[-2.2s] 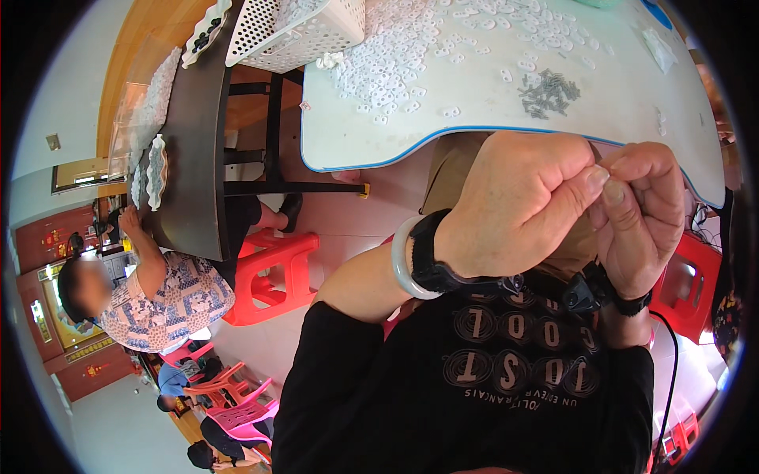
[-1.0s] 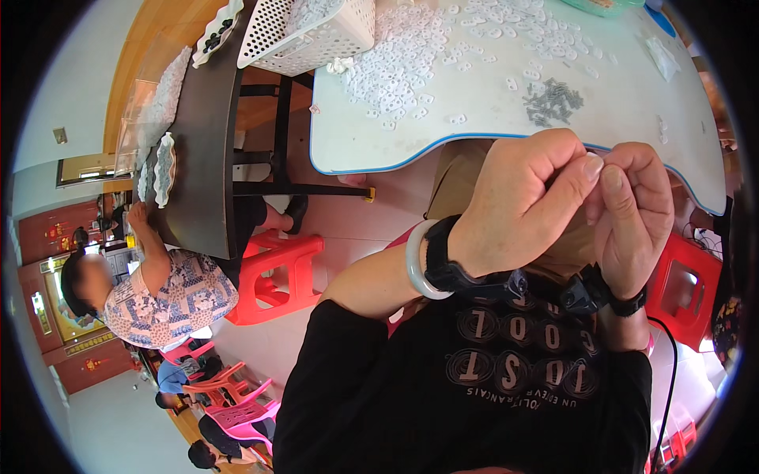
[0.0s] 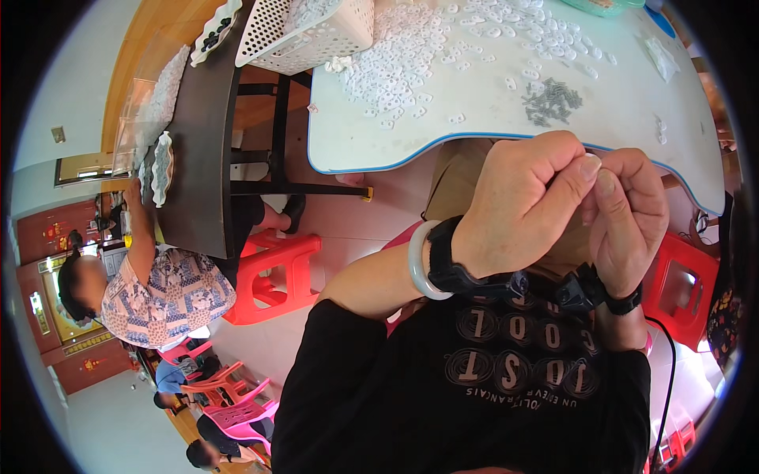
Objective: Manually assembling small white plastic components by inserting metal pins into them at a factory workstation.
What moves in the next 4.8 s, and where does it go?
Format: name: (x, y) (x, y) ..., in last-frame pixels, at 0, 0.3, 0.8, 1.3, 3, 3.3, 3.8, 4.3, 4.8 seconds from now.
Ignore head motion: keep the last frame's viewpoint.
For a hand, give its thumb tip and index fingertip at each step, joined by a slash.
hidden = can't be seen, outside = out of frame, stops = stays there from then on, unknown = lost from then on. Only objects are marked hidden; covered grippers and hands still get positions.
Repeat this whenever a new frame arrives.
small white plastic component: (591, 155) (591, 157) hidden hidden (587, 190) (592, 189) (600, 186) (599, 206) (625, 165)
left hand: (590, 163)/(585, 183) (590, 166)/(585, 186) (592, 170)/(584, 190) (600, 180)/(583, 199) (593, 192)/(588, 179) (591, 192)/(578, 188) (596, 178)/(592, 183) (598, 183)/(597, 186) (495, 93)/(485, 87)
right hand: (604, 172)/(597, 169) (605, 175)/(597, 171) (606, 179)/(599, 179) (613, 183)/(605, 189) (590, 200)/(593, 190) (592, 202)/(597, 194) (596, 198)/(598, 189) (602, 213)/(603, 206) (638, 144)/(636, 146)

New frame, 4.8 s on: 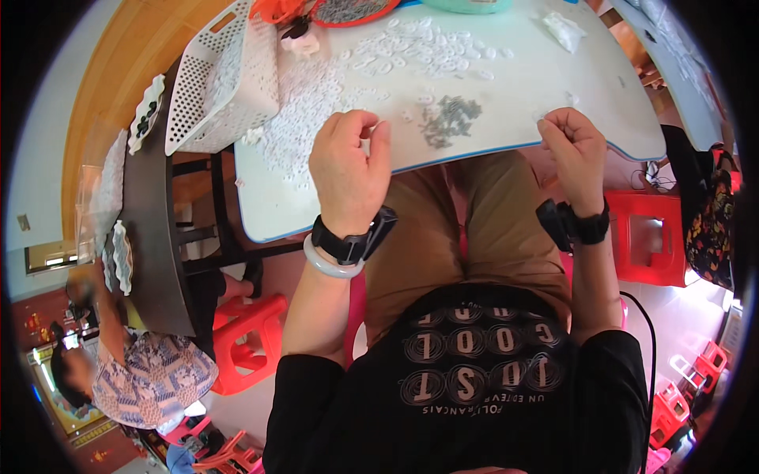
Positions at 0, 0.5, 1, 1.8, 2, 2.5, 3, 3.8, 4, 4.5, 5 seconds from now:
small white plastic component: (516, 155) (536, 123) (548, 103) stops
left hand: (383, 130)/(374, 126) (370, 139)/(366, 129) (361, 138)/(353, 131) (351, 148)/(343, 147) (354, 148)/(348, 146) (354, 147)/(348, 144) (361, 141)/(354, 134) (379, 117)/(372, 113) (359, 109)/(353, 99) (365, 111)/(365, 102) (367, 113)/(359, 97)
right hand: (543, 125)/(543, 128) (564, 112)/(566, 113) (553, 112)/(556, 112) (439, 113)/(439, 101) (430, 110)/(428, 96) (431, 104)/(427, 96) (428, 103)/(421, 96) (391, 122)/(391, 116) (363, 155)/(361, 146) (348, 163)/(344, 153) (376, 131)/(373, 127)

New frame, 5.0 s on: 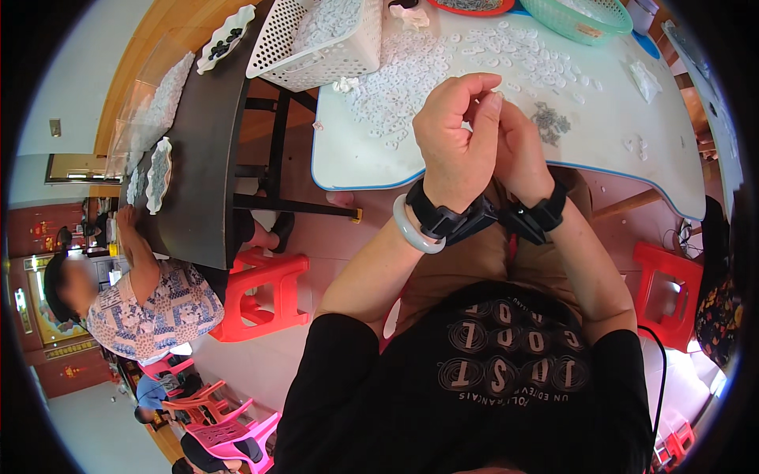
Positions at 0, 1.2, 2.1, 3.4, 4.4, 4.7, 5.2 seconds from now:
small white plastic component: hidden (547, 141) (551, 155) stops
left hand: (496, 97)/(493, 81) (537, 144)/(543, 131) (542, 149)/(544, 136) (543, 148)/(538, 148) (544, 146)/(537, 149) (553, 151)/(546, 155) (550, 151)/(543, 153)
right hand: (479, 117)/(476, 113) (553, 144)/(546, 128) (559, 155)/(552, 147) (557, 160)/(551, 156) (562, 160)/(555, 156) (559, 166)/(554, 161) (546, 169)/(546, 166)

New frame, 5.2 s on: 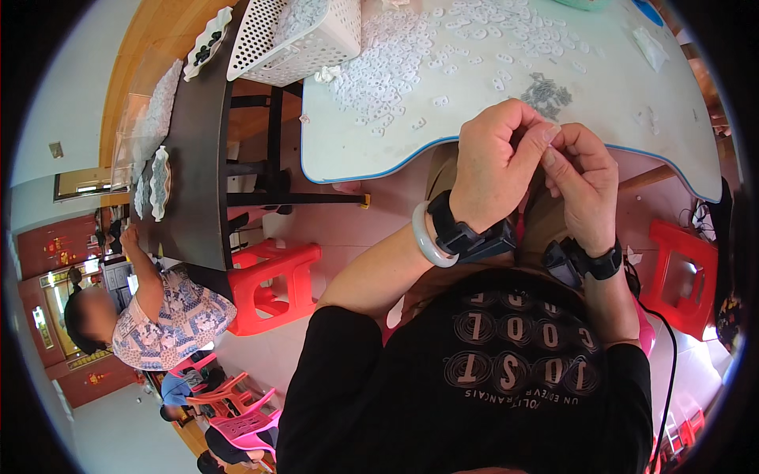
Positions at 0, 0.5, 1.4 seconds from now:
small white plastic component: (554, 136) (553, 133) (591, 194)
left hand: (549, 127)/(542, 130) (545, 128)/(543, 125) (574, 156)/(570, 123)
right hand: (547, 149)/(546, 144) (554, 139)/(549, 130) (597, 197)/(593, 174)

